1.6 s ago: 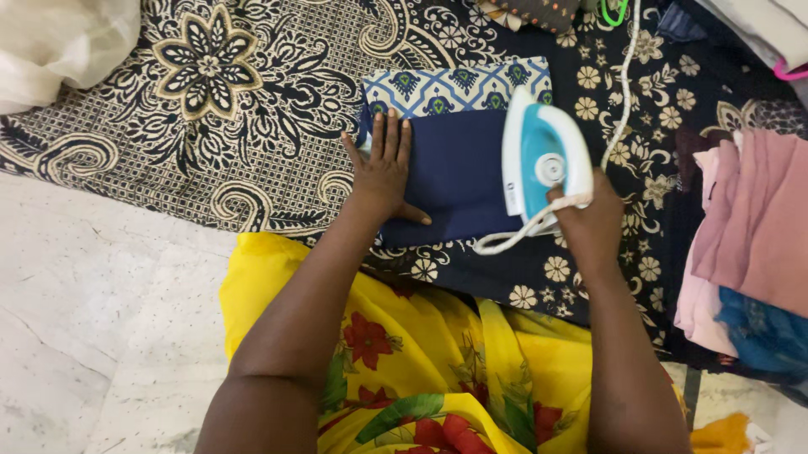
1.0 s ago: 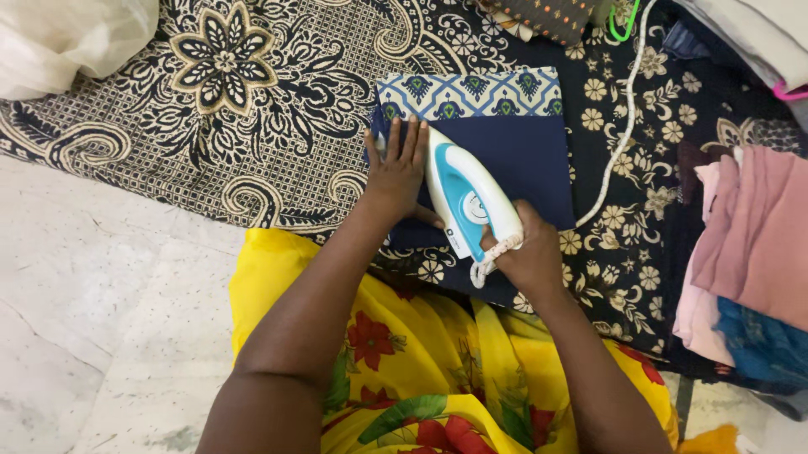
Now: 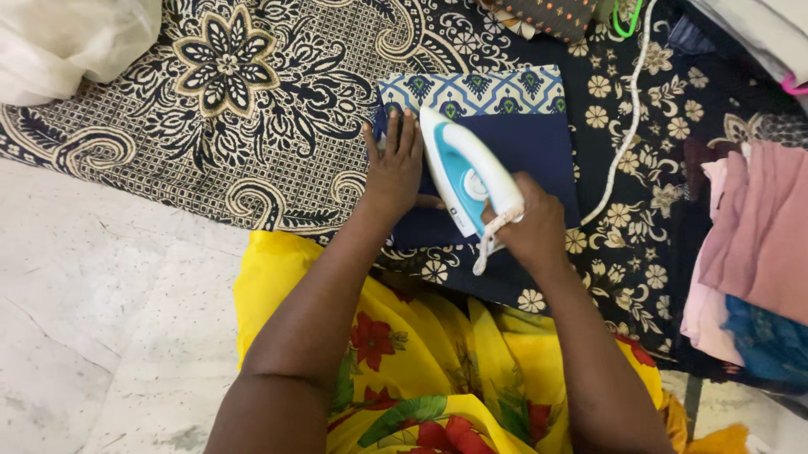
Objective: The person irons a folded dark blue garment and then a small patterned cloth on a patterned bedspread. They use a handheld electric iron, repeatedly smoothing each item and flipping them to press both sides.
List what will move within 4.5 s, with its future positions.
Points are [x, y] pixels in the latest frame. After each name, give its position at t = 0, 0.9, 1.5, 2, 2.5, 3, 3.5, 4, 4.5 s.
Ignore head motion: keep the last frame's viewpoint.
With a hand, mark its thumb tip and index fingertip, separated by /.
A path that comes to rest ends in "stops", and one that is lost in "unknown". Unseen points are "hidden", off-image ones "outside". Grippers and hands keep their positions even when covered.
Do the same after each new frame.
white and teal electric iron: [467, 174] [487, 200] [581, 181] [600, 201] [599, 209] [643, 221] [602, 204] [523, 195] [519, 183]
folded dark blue garment with patterned border: [492, 145] [492, 145] [492, 145] [493, 170] [576, 200] outside [660, 246] [682, 206] [682, 206]
left hand: [441, 212]/[415, 124] [458, 231]/[443, 134] [443, 177]/[395, 110] [414, 119]/[382, 99] [422, 118]/[400, 83] [521, 83]/[537, 46] [409, 191]/[412, 183] [451, 256]/[425, 158] [442, 236]/[407, 147]
right hand: [488, 209]/[502, 193] [500, 241]/[517, 228] [587, 202]/[596, 195] [598, 223]/[621, 208] [595, 228]/[615, 223] [640, 228]/[661, 226] [596, 233]/[619, 223] [524, 227]/[544, 199] [517, 226]/[537, 196]

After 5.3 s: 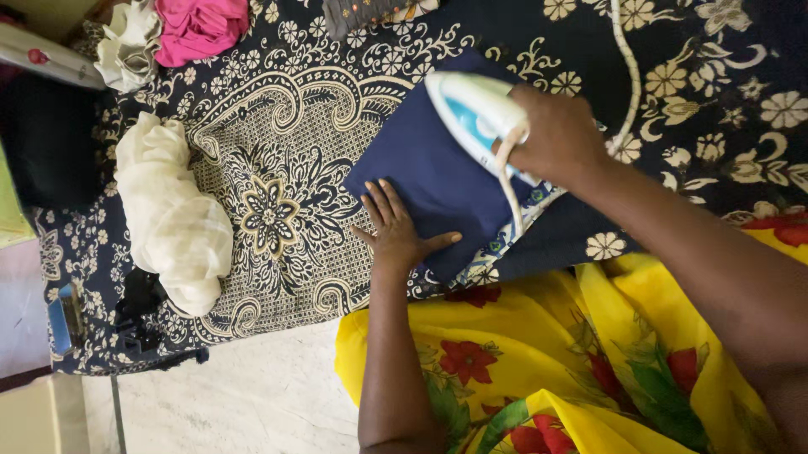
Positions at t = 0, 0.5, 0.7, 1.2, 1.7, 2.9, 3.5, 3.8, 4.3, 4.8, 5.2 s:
white and teal electric iron: [482, 120] [450, 174] [488, 111] [447, 213] [504, 120] [501, 119] [467, 140] [501, 108] [443, 154] [601, 53] [597, 69]
left hand: [462, 243]/[376, 181] [450, 253]/[366, 193] [450, 254]/[368, 192] [455, 254]/[375, 177] [455, 251]/[385, 178] [451, 241]/[375, 176] [450, 248]/[374, 181] [449, 230]/[366, 180] [447, 240]/[365, 179] [386, 176]/[353, 186] [366, 181]/[355, 168]
right hand: [493, 148]/[507, 105] [475, 207]/[471, 159] [502, 136]/[519, 99] [471, 236]/[465, 193] [519, 147]/[542, 111] [516, 161]/[534, 115] [490, 163]/[506, 126] [508, 131]/[534, 97] [465, 181]/[474, 143] [617, 85]/[640, 51] [601, 102]/[638, 60]

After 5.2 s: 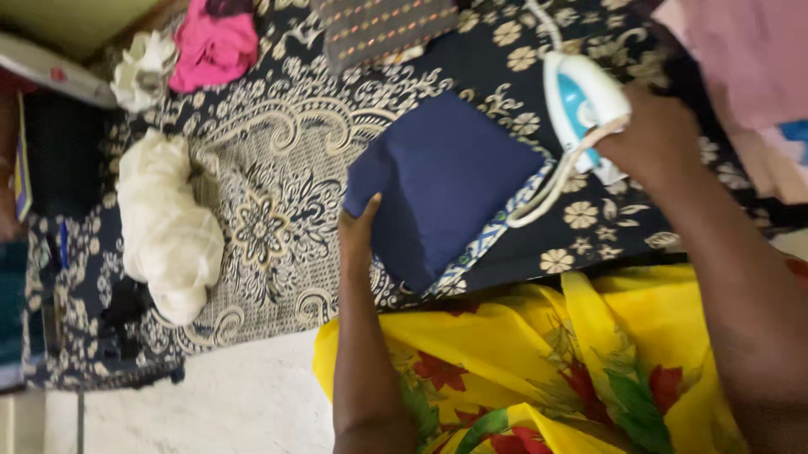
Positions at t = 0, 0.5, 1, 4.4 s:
white and teal electric iron: [586, 111] [575, 115] [575, 136] [632, 107]
folded dark blue garment with patterned border: [446, 189] [428, 194] outside [745, 77]
folded grey cloth with orange dots: [385, 28] [385, 28] [385, 28] [443, 107]
left hand: [378, 196]/[368, 186] [361, 184]/[340, 161] outside [353, 128]/[360, 119]
right hand: [589, 138]/[620, 105] [567, 159]/[592, 111] [553, 173]/[576, 134] [632, 131]/[669, 104]

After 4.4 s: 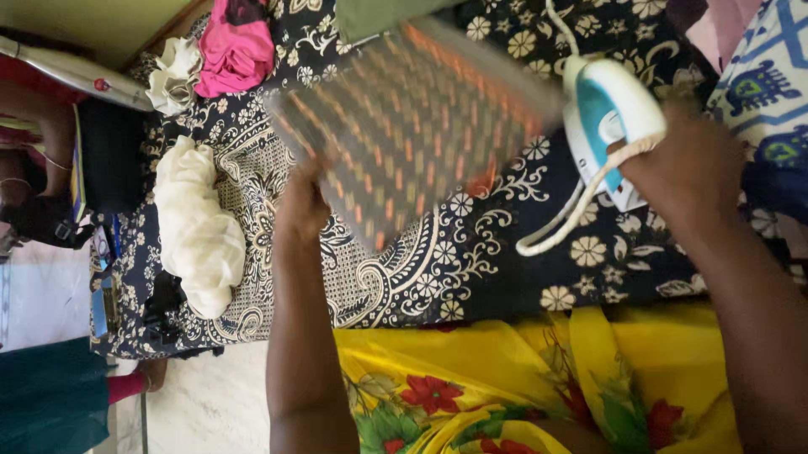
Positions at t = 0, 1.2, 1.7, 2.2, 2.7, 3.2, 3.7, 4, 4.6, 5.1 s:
white and teal electric iron: [611, 130] [525, 130] [635, 91] [641, 84] [641, 84] [641, 84] [641, 84] [657, 67] [506, 158] [474, 117]
folded grey cloth with orange dots: [414, 126] [456, 190] [443, 192] [443, 192] [451, 188] [446, 188] [443, 193] [411, 204] [391, 197] [391, 197]
left hand: [324, 147]/[336, 134] [433, 202]/[398, 173] [492, 236]/[473, 184] [498, 226]/[499, 196] [412, 199]/[431, 180] [530, 234]/[515, 184] [480, 222]/[447, 180] [518, 256]/[522, 212] [548, 254]/[551, 219] [539, 263]/[548, 224]
right hand: [611, 155]/[652, 126] [539, 154]/[565, 133] [645, 108]/[658, 75] [570, 146]/[549, 103] [577, 176]/[594, 158] [543, 175]/[575, 150] [626, 90]/[665, 49] [666, 77]/[719, 66] [514, 165]/[537, 161] [468, 119]/[502, 114]

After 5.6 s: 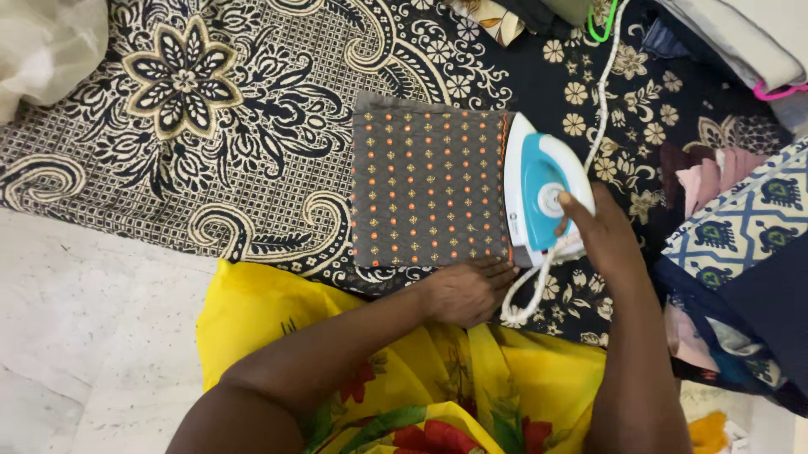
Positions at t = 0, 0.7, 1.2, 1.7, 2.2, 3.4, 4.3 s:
white and teal electric iron: [545, 189] [542, 201] [543, 156] [463, 191] [516, 163] [459, 188] [629, 195]
left hand: [489, 306]/[504, 279] [495, 306]/[517, 283] [485, 283]/[488, 274] [428, 173]/[403, 133] [427, 210]/[390, 137] [416, 239]/[390, 133] [410, 130]/[395, 107]
right hand: [563, 195]/[568, 204] [556, 200]/[558, 201] [555, 155]/[555, 151] [479, 199]/[486, 187] [523, 170]/[532, 159] [477, 195]/[486, 176] [654, 190]/[713, 173]

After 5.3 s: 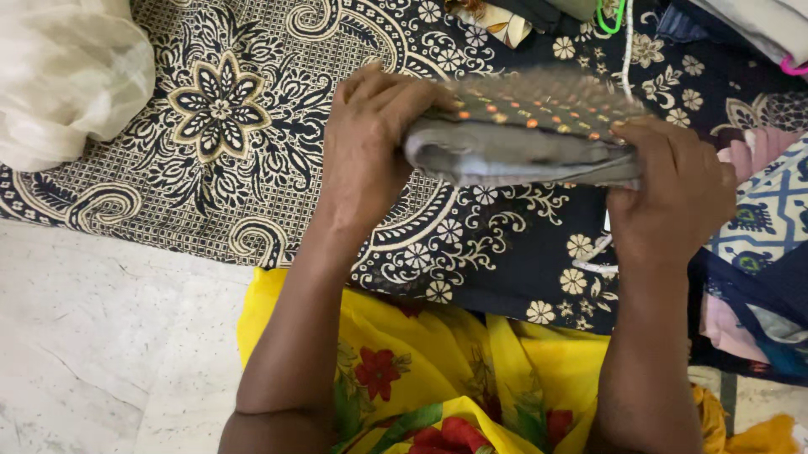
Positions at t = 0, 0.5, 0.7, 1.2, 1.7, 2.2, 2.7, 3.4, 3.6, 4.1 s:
white and teal electric iron: [660, 186] [664, 186] [657, 191] [561, 166] [534, 162] [478, 175] [561, 160] [500, 193] [565, 186] [475, 206]
folded grey cloth with orange dots: [524, 126] [468, 179] stops
left hand: [430, 137]/[443, 102] [375, 191]/[377, 187] [385, 177]/[385, 157] [410, 210]/[398, 138] [401, 188]/[391, 136] [417, 204]/[396, 131] [412, 210]/[393, 135] [425, 218]/[416, 141] [423, 220]/[415, 142] [421, 213]/[412, 140]
right hand: [617, 165]/[617, 137] [560, 245]/[569, 194] [654, 186]/[715, 171] [571, 186]/[593, 135] [547, 165]/[570, 131] [495, 185]/[508, 140] [575, 155]/[598, 124] [514, 201]/[530, 163] [578, 182]/[601, 153] [497, 213]/[508, 176]

